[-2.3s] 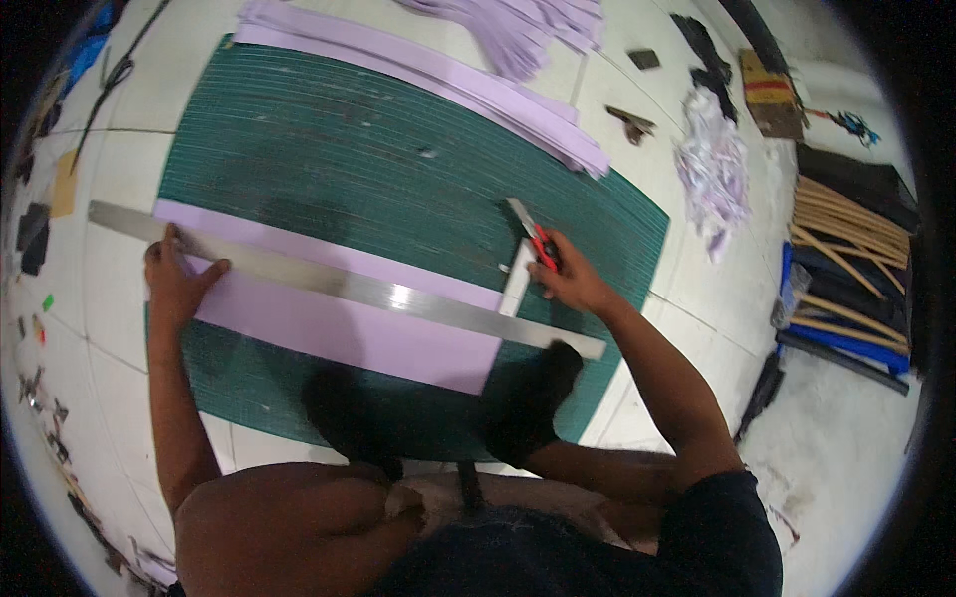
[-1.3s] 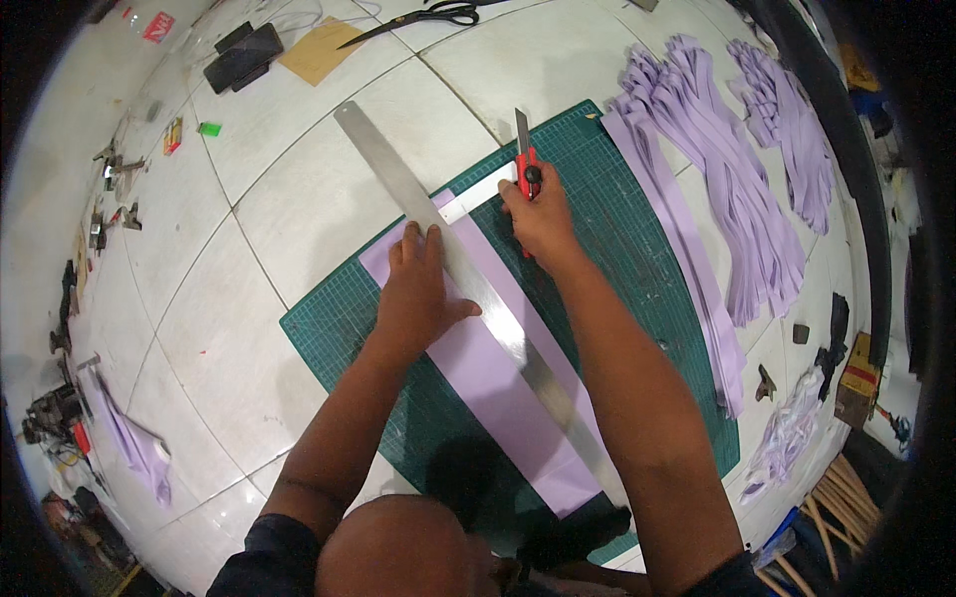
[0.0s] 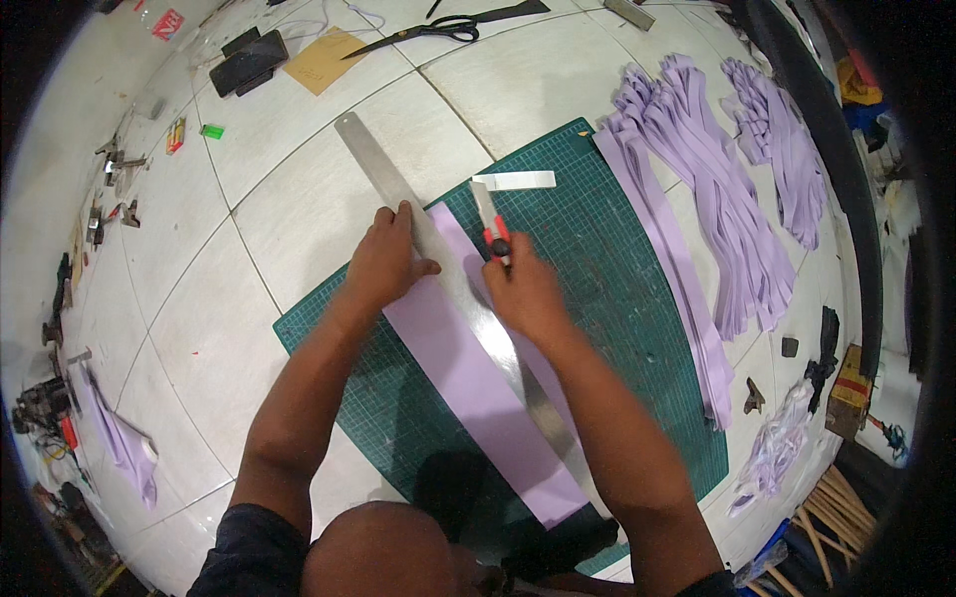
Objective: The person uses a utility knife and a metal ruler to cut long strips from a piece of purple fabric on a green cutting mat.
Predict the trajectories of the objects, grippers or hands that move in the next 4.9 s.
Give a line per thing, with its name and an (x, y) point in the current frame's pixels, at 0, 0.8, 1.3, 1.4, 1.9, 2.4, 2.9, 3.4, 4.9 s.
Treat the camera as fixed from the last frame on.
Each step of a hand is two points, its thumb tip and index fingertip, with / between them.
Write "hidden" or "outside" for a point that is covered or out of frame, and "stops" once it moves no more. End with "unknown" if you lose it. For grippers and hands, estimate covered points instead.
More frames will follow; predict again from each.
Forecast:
red utility knife: (496, 236) (443, 241) (547, 403) (576, 446) (624, 520) (501, 294) (444, 242) (530, 368) (549, 371)
long metal ruler: (465, 303) (463, 348) stops
left hand: (433, 271)/(405, 208) (428, 271)/(425, 203) (415, 260)/(426, 200) (412, 253)/(423, 199) (396, 239)/(409, 187) (424, 268)/(424, 183) (424, 267)/(434, 189) (414, 258)/(433, 197) (420, 236)/(430, 194)
right hand: (490, 260)/(508, 251) (458, 271)/(462, 262) (566, 432)/(568, 418) (590, 472)/(594, 463) (635, 537)/(639, 526) (513, 332)/(522, 322) (460, 273)/(465, 262) (545, 400)/(547, 385) (544, 397)/(556, 385)

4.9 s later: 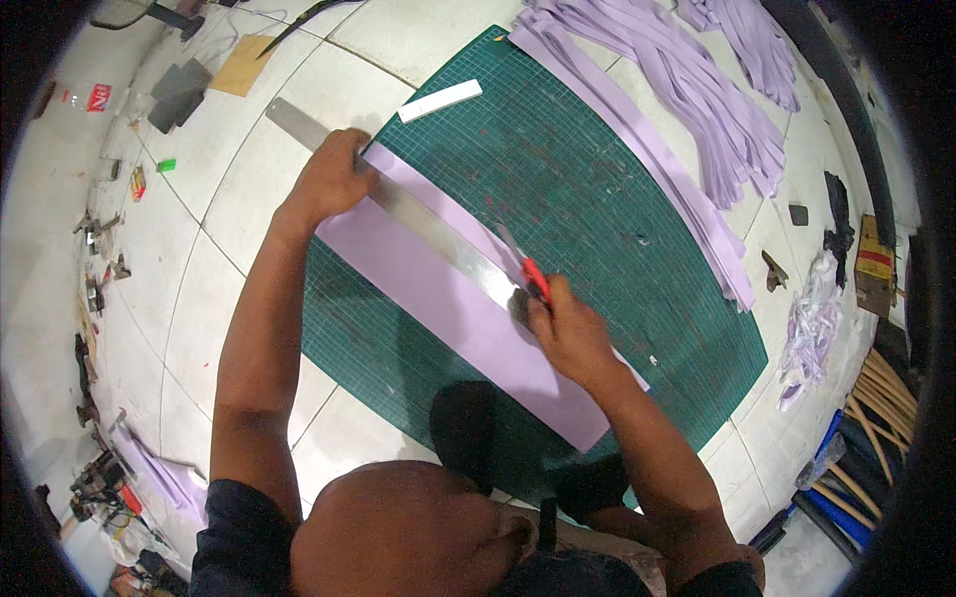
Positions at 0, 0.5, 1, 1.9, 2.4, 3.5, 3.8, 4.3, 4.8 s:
red utility knife: (535, 276) (398, 188) (383, 176) (573, 271) (667, 316) (810, 281) (796, 246) (795, 234) (808, 229)
purple fabric strip: (468, 224) (468, 224) (468, 224) (492, 240) (556, 186) (659, 223) stops
left hand: (369, 182)/(368, 141) (344, 176)/(383, 148) (343, 173)/(381, 147) (399, 132)/(386, 132) (448, 41)/(439, 29) (373, 346)/(377, 314) (338, 476)/(321, 458) (400, 452)/(382, 437) (417, 440)/(400, 427)
right hand: (535, 304)/(547, 290) (420, 218)/(427, 209) (415, 205)/(417, 196) (537, 301)/(570, 282) (640, 337)/(666, 322) (814, 286)/(802, 285) (802, 247)/(788, 251) (799, 240)/(789, 243) (792, 224)/(798, 234)

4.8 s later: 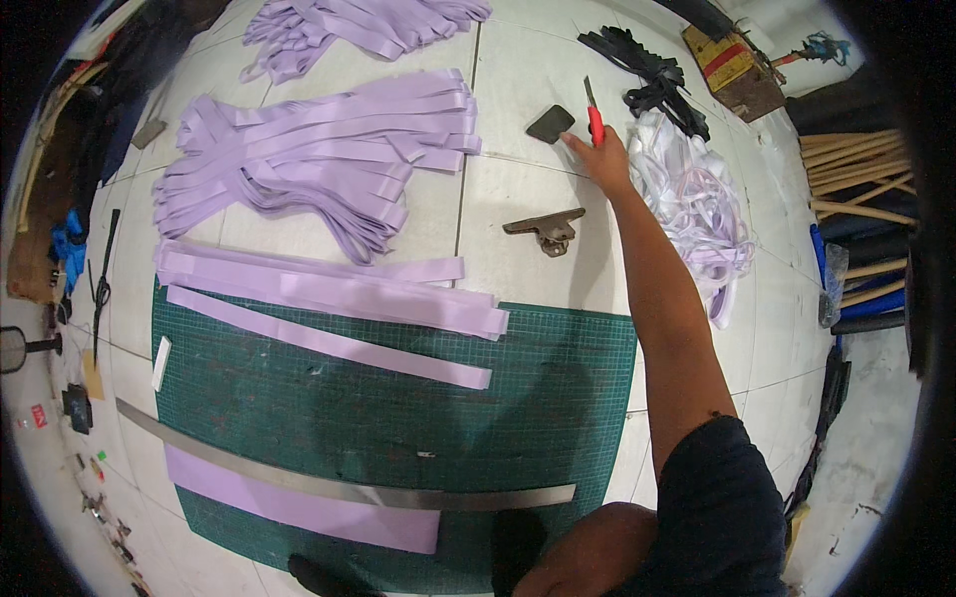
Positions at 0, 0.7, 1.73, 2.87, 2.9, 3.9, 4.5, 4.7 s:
red utility knife: (595, 121) (647, 240) (609, 343) (606, 351) (594, 358) (581, 419) (493, 467) (500, 469)
long metal ruler: (321, 488) (321, 488) (321, 488) (321, 488) (321, 488) (321, 488) (298, 461) (298, 455)
dark sharpening stone: (550, 124) (620, 243) (585, 332) stops
left hand: (347, 571)/(334, 565) (361, 563)/(348, 557) (367, 545)/(354, 539) (372, 549)/(359, 544) (373, 549)/(360, 544) (271, 552)/(252, 541) (219, 460)/(187, 437) (219, 464)/(185, 441)
right hand: (566, 140)/(593, 137) (608, 262)/(641, 245) (609, 353)/(595, 370) (604, 372)/(617, 344) (597, 382)/(607, 353) (567, 433)/(578, 413) (509, 495)/(508, 468) (510, 494)/(508, 470)

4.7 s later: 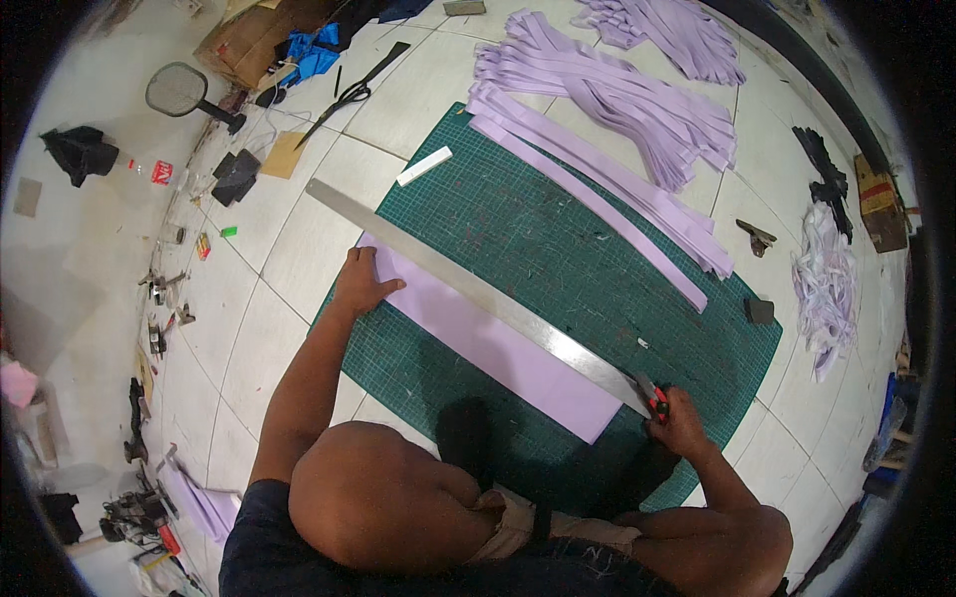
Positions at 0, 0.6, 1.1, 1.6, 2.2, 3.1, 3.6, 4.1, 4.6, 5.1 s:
red utility knife: (656, 400) (648, 417) (651, 410) (651, 409) (526, 177) (436, 170) (433, 172) (431, 173) (639, 267) (683, 344)
long metal ruler: (508, 309) (495, 317) (507, 334) (490, 329) (458, 301) (463, 296) (471, 299) (470, 303) (492, 345) (492, 345)
small white measuring strip: (424, 166) (424, 166) (424, 166) (424, 166) (424, 166) (403, 212) (402, 210) (398, 212) (592, 303) (644, 369)
left hand: (399, 287)/(371, 251) (398, 282)/(373, 242) (385, 281)/(366, 238) (390, 283)/(371, 242) (402, 269)/(378, 249) (405, 270)/(382, 254) (407, 272)/(383, 255) (404, 272)/(380, 257) (398, 268)/(373, 251) (399, 281)/(366, 247)
right hand: (652, 427)/(662, 403) (645, 433)/(653, 410) (642, 436)/(660, 411) (646, 436)/(664, 411) (521, 198)/(530, 176) (419, 192)/(430, 183) (417, 192)/(429, 184) (415, 193)/(425, 185) (614, 283)/(619, 276) (663, 352)/(666, 346)

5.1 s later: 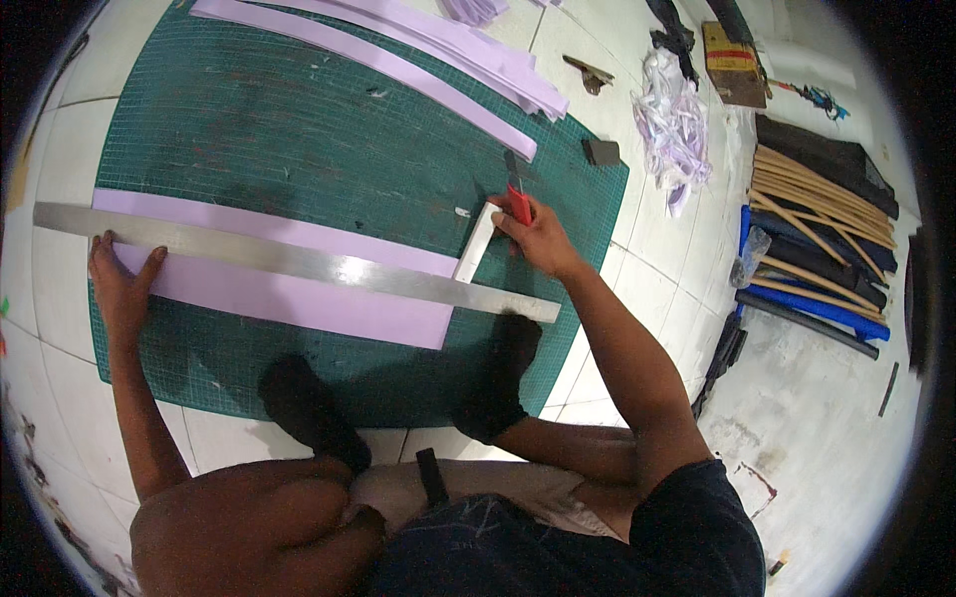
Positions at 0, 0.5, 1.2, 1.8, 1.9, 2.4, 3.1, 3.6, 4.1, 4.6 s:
red utility knife: (518, 200) (510, 200) (511, 200) (536, 188) (522, 167) (183, 189) (119, 212) (228, 228) (519, 300) (382, 231)
small white measuring strip: (476, 243) (473, 241) (473, 242) (516, 226) (512, 225) (512, 217) stops
left hand: (152, 251)/(106, 231) (146, 250)/(102, 233) (146, 250)/(101, 232) (115, 248)/(97, 226) (117, 247)/(94, 224) (135, 241)/(89, 214) (137, 239)/(90, 192) (133, 241)/(105, 190) (118, 238)/(96, 189) (131, 235)/(92, 189)
right hand: (495, 215)/(494, 206) (488, 215)/(486, 203) (488, 215)/(485, 204) (523, 195)/(529, 177) (513, 181)/(522, 165) (213, 213)/(221, 200) (139, 225)/(143, 211) (258, 242)/(255, 227) (544, 315)/(541, 303) (413, 256)/(419, 237)

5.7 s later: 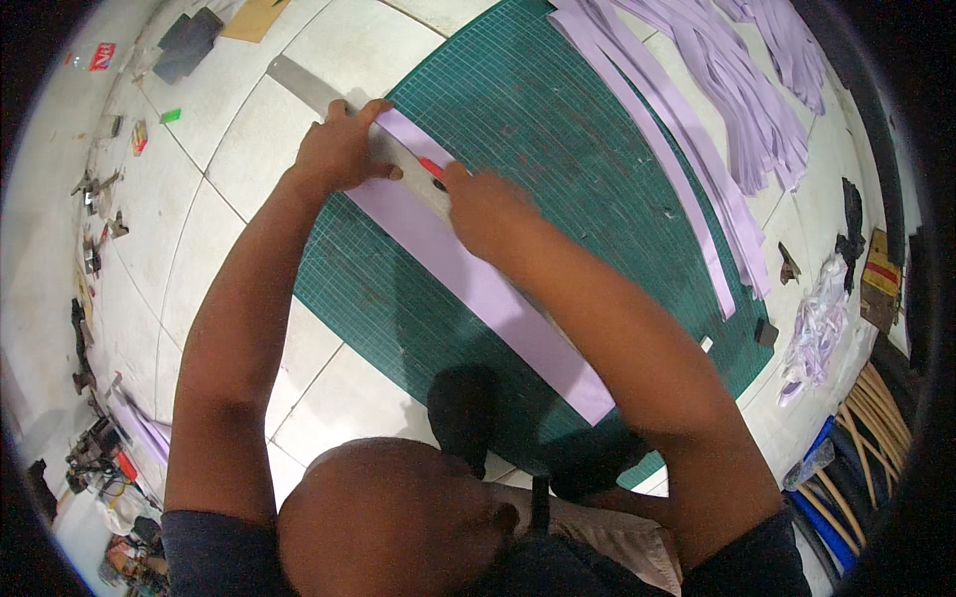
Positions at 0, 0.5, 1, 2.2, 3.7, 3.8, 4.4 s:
red utility knife: (432, 169) (633, 388) (688, 409) (672, 324) (653, 409) (655, 414) (640, 399)
purple fabric strip: (421, 143) (421, 143) (421, 143) (567, 206) (488, 225) (495, 224) (504, 214)
left hand: (387, 173)/(387, 105) (371, 162)/(374, 98) (382, 136)/(361, 103) (465, 31)/(464, 30) (381, 42)/(379, 44) (391, 39)/(389, 42) (407, 17)/(404, 21)
right hand: (457, 199)/(458, 189) (649, 414)/(651, 401) (686, 429)/(697, 416) (630, 357)/(658, 330) (664, 425)/(671, 418) (664, 429)/(671, 419) (644, 422)/(654, 410)

